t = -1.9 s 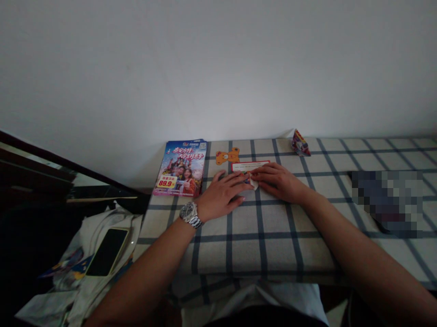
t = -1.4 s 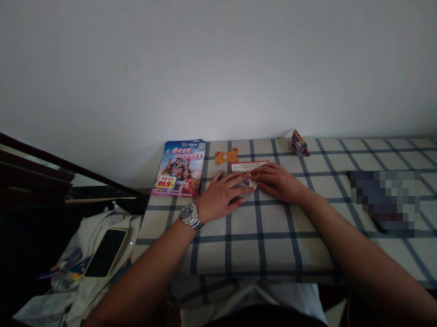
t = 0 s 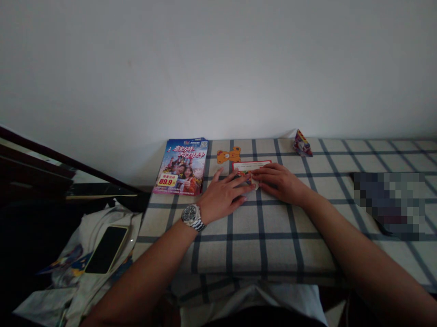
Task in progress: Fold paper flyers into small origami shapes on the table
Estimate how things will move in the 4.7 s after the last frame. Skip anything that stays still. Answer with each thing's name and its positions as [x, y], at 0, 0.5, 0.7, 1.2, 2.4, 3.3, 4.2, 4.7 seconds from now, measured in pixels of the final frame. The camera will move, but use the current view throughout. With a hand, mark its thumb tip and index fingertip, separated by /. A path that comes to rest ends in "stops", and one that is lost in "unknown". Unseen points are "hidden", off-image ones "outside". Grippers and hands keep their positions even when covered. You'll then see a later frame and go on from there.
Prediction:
partly folded colorful paper flyer: [253, 174] [252, 173] [252, 174] [252, 174] [252, 172] [245, 167] [247, 177] [247, 177]
left hand: [245, 198]/[258, 187] [244, 198]/[255, 186] [245, 197]/[253, 187] [239, 189]/[251, 184] [227, 178]/[239, 173] [243, 190]/[251, 181] [247, 195]/[255, 184] [245, 191]/[254, 183]
right hand: [261, 186]/[250, 180] [259, 187]/[252, 180] [257, 189]/[252, 181] [256, 188]/[252, 181] [256, 188]/[252, 180] [263, 178]/[254, 174] [264, 170]/[261, 170] [264, 170]/[263, 171]

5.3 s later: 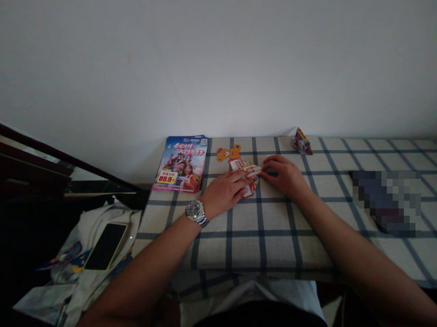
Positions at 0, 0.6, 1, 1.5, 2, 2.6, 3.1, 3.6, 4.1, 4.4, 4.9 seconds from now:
partly folded colorful paper flyer: [247, 174] [246, 174] [245, 176] [245, 175] [244, 175] [244, 176] [244, 175] [241, 171] [240, 166] [243, 168] [248, 174]
left hand: [246, 190]/[254, 182] [247, 193]/[255, 184] [246, 191]/[256, 180] [246, 192]/[256, 179] [247, 192]/[256, 180] [247, 193]/[255, 180] [248, 193]/[255, 182] [246, 190]/[252, 176] [244, 189]/[248, 173] [246, 190]/[250, 178] [249, 195]/[255, 183]
right hand: [262, 172]/[263, 171] [258, 180]/[260, 175] [259, 174]/[259, 169] [258, 176]/[260, 173] [258, 187]/[259, 174] [256, 188]/[258, 175] [262, 177]/[257, 172] [260, 180]/[254, 176] [257, 189]/[249, 182] [259, 183]/[251, 178] [259, 178]/[257, 175]

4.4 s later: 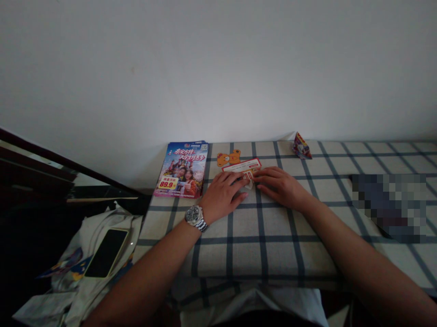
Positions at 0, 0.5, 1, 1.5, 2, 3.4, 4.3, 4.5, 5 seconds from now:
partly folded colorful paper flyer: [244, 173] [248, 178] [248, 178] [249, 179] [247, 180] stops
left hand: [247, 195]/[251, 183] [249, 199]/[256, 188] [249, 198]/[257, 189] [246, 187]/[251, 182] [240, 182]/[244, 171] [240, 183]/[239, 168] [241, 185]/[241, 180] [243, 185]/[241, 181] [244, 192]/[245, 182]
right hand: [260, 188]/[252, 182] [259, 183]/[257, 180] [258, 182]/[257, 180] [255, 181]/[256, 178] [254, 184]/[253, 179] [254, 184]/[255, 167] [253, 185]/[250, 177] [254, 186]/[250, 180] [254, 188]/[250, 182]

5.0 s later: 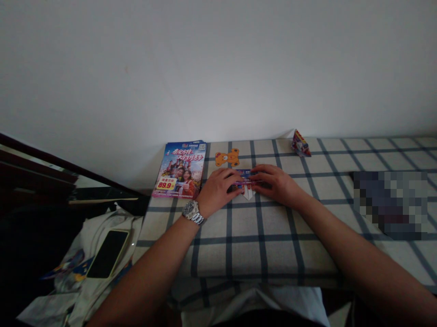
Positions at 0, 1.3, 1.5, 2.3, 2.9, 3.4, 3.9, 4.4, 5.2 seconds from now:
left hand: [244, 191]/[244, 181] [247, 192]/[253, 183] [247, 192]/[251, 186] [244, 193]/[250, 184] [241, 187]/[250, 182] [242, 188]/[251, 181] [242, 189]/[251, 178] [240, 186]/[246, 180] [242, 189]/[251, 180]

